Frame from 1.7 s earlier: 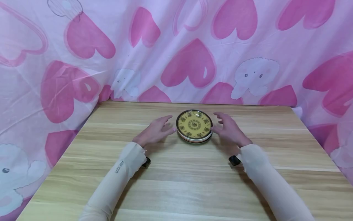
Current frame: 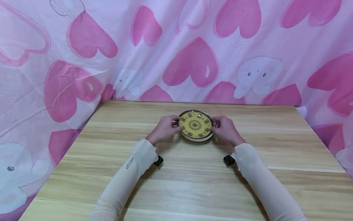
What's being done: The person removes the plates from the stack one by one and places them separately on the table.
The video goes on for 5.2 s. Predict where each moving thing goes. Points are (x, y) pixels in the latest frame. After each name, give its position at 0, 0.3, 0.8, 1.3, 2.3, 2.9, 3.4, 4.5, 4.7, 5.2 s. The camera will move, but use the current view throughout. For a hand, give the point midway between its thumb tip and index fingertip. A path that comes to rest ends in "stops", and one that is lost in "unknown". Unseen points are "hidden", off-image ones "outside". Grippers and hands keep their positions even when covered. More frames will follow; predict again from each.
yellow patterned plate with brown rim: (196, 125) (194, 125) (193, 124) (188, 125) (173, 119) (162, 115) (159, 117) stops
left hand: (183, 123) (181, 123) (180, 122) (176, 121) (158, 119) (147, 119) (146, 119) (143, 117) (143, 117) (140, 113)

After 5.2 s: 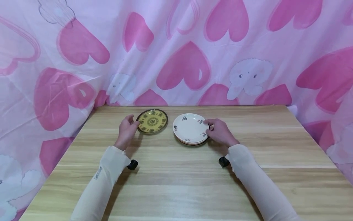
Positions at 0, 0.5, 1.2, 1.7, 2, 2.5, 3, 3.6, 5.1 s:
left hand: (135, 118) (140, 115) (163, 119) (173, 123) (174, 125) (176, 126) (176, 128) (176, 128) (172, 128)

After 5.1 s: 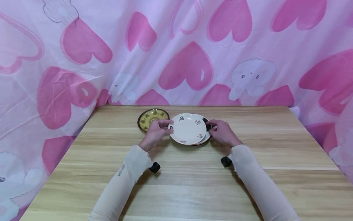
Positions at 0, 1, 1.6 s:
cream plate with small floral motifs: (188, 129) (177, 132) (171, 138)
left hand: (174, 128) (162, 130) (157, 135)

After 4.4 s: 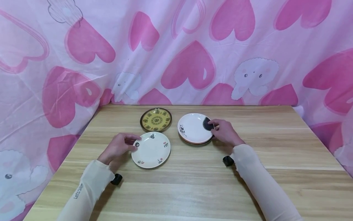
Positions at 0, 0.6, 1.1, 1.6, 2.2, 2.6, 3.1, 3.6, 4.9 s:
white plate with black patch: (196, 128) (196, 128) (196, 128) (196, 128) (195, 127) (195, 127) (197, 127) (199, 126) (207, 121)
left hand: (138, 145) (136, 141) (152, 131) (173, 130) (178, 129) (178, 129) (180, 130) stops
right hand: (211, 128) (211, 127) (212, 127) (210, 126) (209, 126) (210, 126) (212, 124) (214, 123) (221, 121)

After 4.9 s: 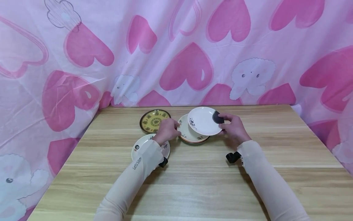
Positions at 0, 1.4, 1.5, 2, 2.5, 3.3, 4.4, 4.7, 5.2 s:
white plate with black patch: (206, 121) (222, 117) (223, 117) (227, 117) stops
right hand: (220, 121) (238, 118) (239, 119) (242, 119) (241, 120) (240, 121) (219, 118) (211, 122) (211, 126)

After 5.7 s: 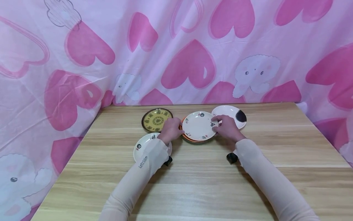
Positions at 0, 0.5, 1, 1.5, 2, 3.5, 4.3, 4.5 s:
cream plate with small floral motifs: (200, 126) (201, 126) (205, 124) (213, 129) (223, 136) (235, 150) stops
right hand: (214, 125) (216, 125) (218, 124) (228, 127) (236, 133) (246, 144) (248, 136) (238, 128)

